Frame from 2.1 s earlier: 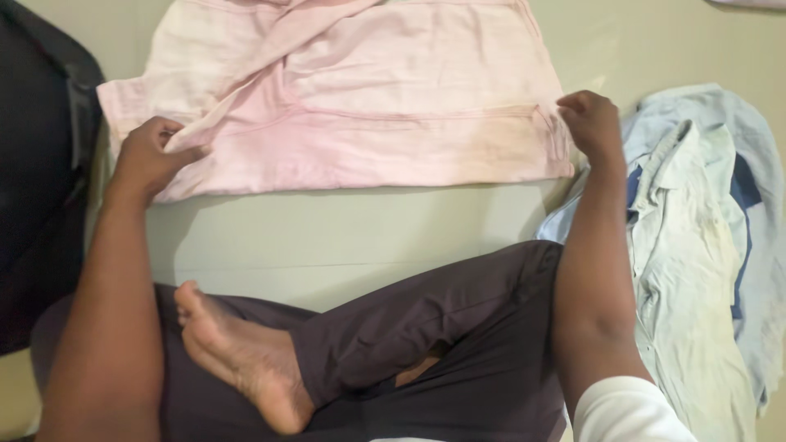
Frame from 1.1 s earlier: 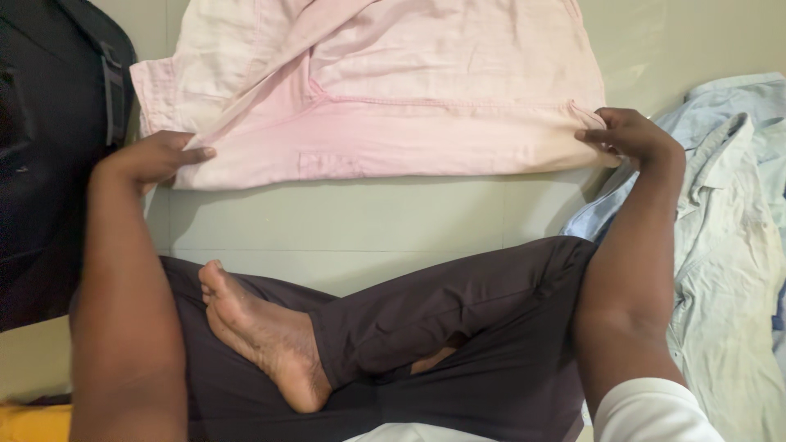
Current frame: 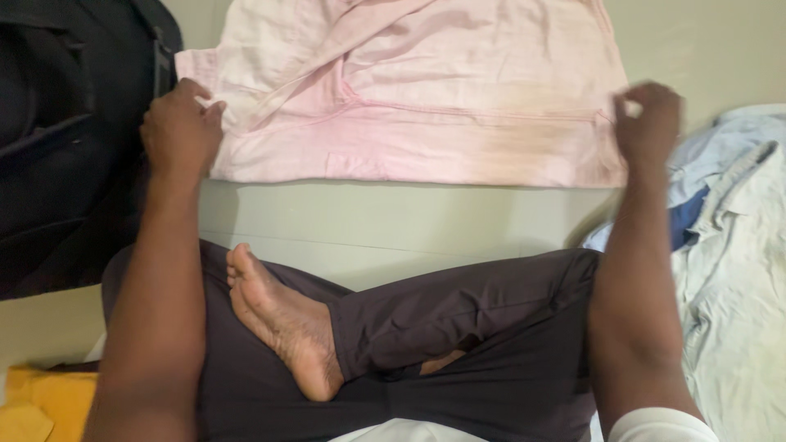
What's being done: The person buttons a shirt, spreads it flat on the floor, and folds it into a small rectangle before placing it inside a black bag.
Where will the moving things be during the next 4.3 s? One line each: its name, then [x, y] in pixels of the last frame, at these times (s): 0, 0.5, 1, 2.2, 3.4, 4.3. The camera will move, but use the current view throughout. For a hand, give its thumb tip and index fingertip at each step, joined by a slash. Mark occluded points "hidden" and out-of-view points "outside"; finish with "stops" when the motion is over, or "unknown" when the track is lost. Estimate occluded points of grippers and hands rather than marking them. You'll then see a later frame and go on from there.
pink long-sleeved shirt: [411, 92] [413, 91] [414, 97] [416, 100] [395, 105] [391, 110]
left hand: [229, 114]/[215, 109] [346, 164]/[342, 109] [340, 173]/[335, 116] [475, 12]/outside [324, 136]/[305, 91] [272, 153]/[279, 107]
right hand: [611, 105]/[617, 102] [477, 144]/[493, 99] [553, 137]/[581, 104] [503, 113]/[530, 75] [597, 132]/[583, 111] [539, 111]/[550, 72]

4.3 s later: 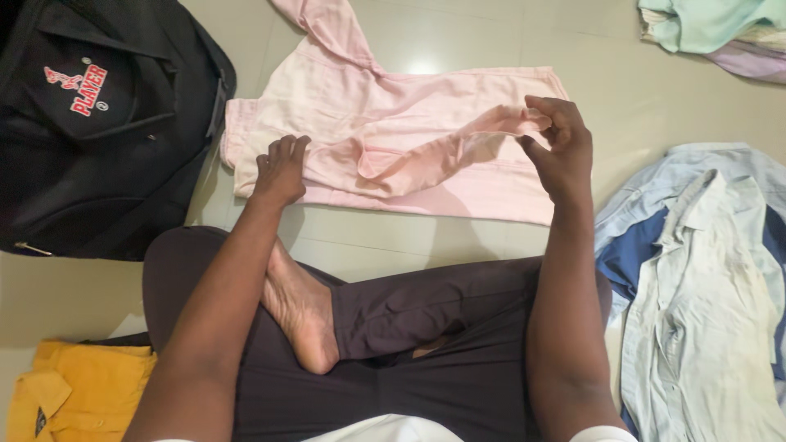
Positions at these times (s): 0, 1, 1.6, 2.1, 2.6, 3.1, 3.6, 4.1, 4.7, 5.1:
left hand: [296, 179]/[306, 141] [287, 149]/[287, 147] [290, 154]/[292, 140] [282, 166]/[287, 153] [282, 145]/[286, 129] [296, 183]/[314, 162] [363, 166]/[360, 148] [355, 125]/[346, 112] [338, 115]/[328, 111] [296, 166]/[284, 157]
right hand: [521, 140]/[526, 108] [564, 124]/[564, 126] [570, 87]/[563, 87] [561, 159]/[559, 150] [574, 93]/[582, 83] [568, 189]/[556, 181] [539, 180]/[542, 166] [565, 171]/[567, 162] [556, 182]/[566, 161] [485, 186]/[491, 173]

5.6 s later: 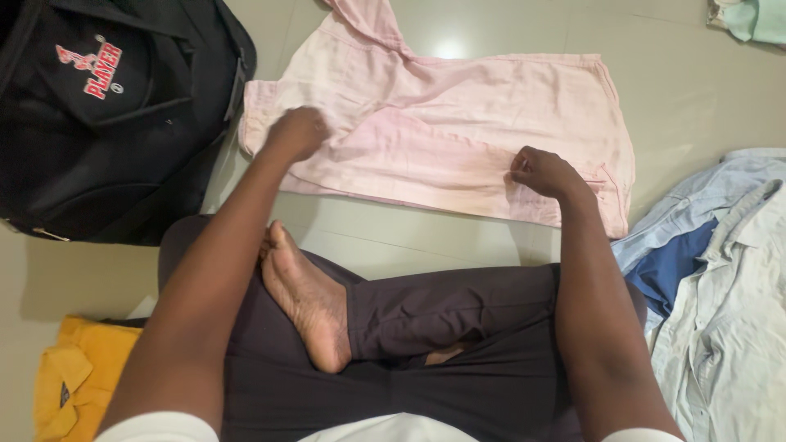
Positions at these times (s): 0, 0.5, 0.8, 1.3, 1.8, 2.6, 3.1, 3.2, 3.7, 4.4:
pink long-sleeved shirt: [436, 133] [435, 130] [434, 130] [443, 131] [430, 127] [439, 140] [446, 155] [448, 153] [445, 153] [447, 145]
left hand: [328, 135]/[317, 131] [354, 108]/[340, 108] [338, 112]/[321, 121] [411, 139]/[383, 110] [322, 124]/[281, 113] [418, 159]/[393, 122] [429, 186]/[413, 145] [423, 172]/[402, 138] [348, 1]/[320, 6] [330, 18]/[314, 11]
right hand: [511, 178]/[519, 171] [510, 176]/[516, 171] [513, 172]/[516, 168] [507, 174]/[513, 170] [522, 177]/[538, 169] [552, 190]/[570, 190] [576, 92]/[583, 92] [583, 86]/[585, 84] [598, 76]/[610, 56] [619, 71]/[629, 65]

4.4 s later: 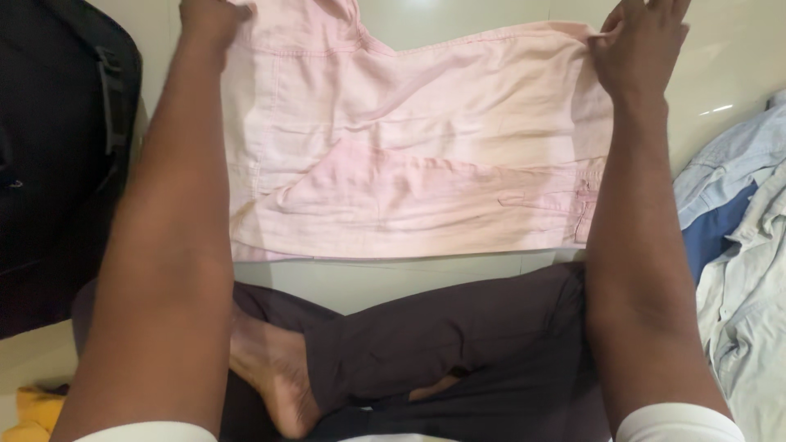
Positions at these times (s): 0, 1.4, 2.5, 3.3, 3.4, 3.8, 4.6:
pink long-sleeved shirt: [411, 147] [411, 197] [413, 194] [409, 177] [404, 173] [411, 179] [416, 167]
left hand: [249, 7]/outside [255, 150]/[238, 140] [245, 156]/[237, 114] [303, 159]/[267, 113] [303, 158]/[267, 111] [300, 160]/[262, 114] [310, 180]/[267, 129]
right hand: [602, 42]/[615, 35] [605, 184]/[607, 175] [667, 122]/[663, 131] [500, 146]/[537, 105] [503, 142]/[542, 103] [601, 122]/[651, 97] [524, 154]/[550, 114]

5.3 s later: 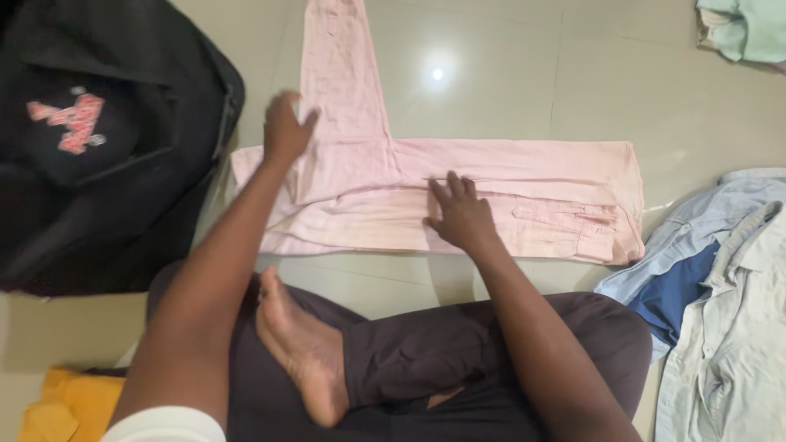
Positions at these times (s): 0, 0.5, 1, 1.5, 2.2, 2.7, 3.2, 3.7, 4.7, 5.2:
pink long-sleeved shirt: [430, 190] [403, 197] [411, 202] [415, 225] [423, 217] [421, 204] [422, 188] [417, 189] [430, 183] [425, 177]
left hand: [317, 112]/[296, 99] [352, 54]/[332, 35] [389, 261]/[422, 241] [370, 292]/[382, 268] [322, 250]/[333, 238] [332, 186]/[331, 175] [337, 188]/[336, 168] [388, 175]/[374, 142] [375, 168]/[346, 140] [370, 161]/[342, 134]
right hand: [425, 221]/[432, 177] [425, 178]/[433, 167] [444, 278]/[413, 222] [442, 292]/[446, 278] [402, 391]/[376, 347] [554, 207]/[564, 165] [557, 169]/[565, 150] [521, 164]/[540, 145] [525, 169]/[544, 139] [579, 199]/[595, 170]

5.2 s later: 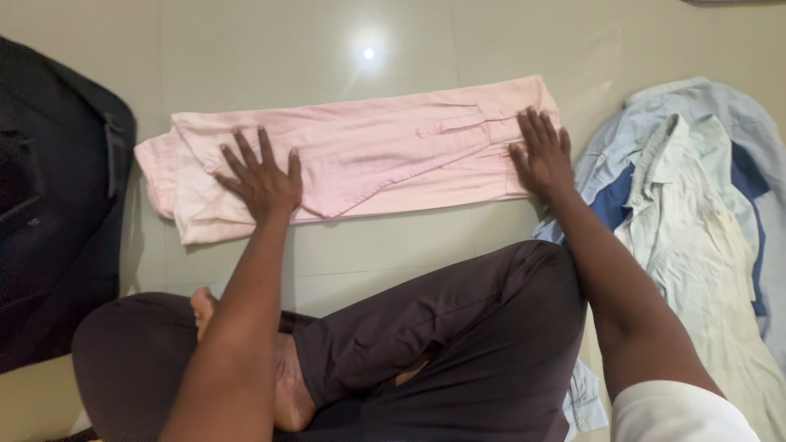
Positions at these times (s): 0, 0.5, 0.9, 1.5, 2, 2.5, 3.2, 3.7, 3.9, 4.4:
pink long-sleeved shirt: [356, 157] [355, 156] [374, 162] [356, 180] [358, 180] [356, 179] [294, 182] [285, 183] stops
left hand: [295, 152]/[259, 130] [289, 154]/[252, 129] [280, 168]/[236, 146] [299, 183]/[265, 156] [299, 183]/[267, 156] [375, 195]/[352, 158] [359, 152]/[381, 140] [337, 152]/[364, 148] [319, 153]/[344, 146] [344, 174]/[337, 150]
right hand: [513, 148]/[523, 115] [448, 138]/[455, 105] [462, 147]/[469, 114] [525, 127]/[532, 116] [532, 138]/[549, 154] [527, 158]/[538, 155] [410, 147]/[414, 121] [427, 141]/[432, 130] [425, 126]/[430, 109] [383, 142]/[398, 109]

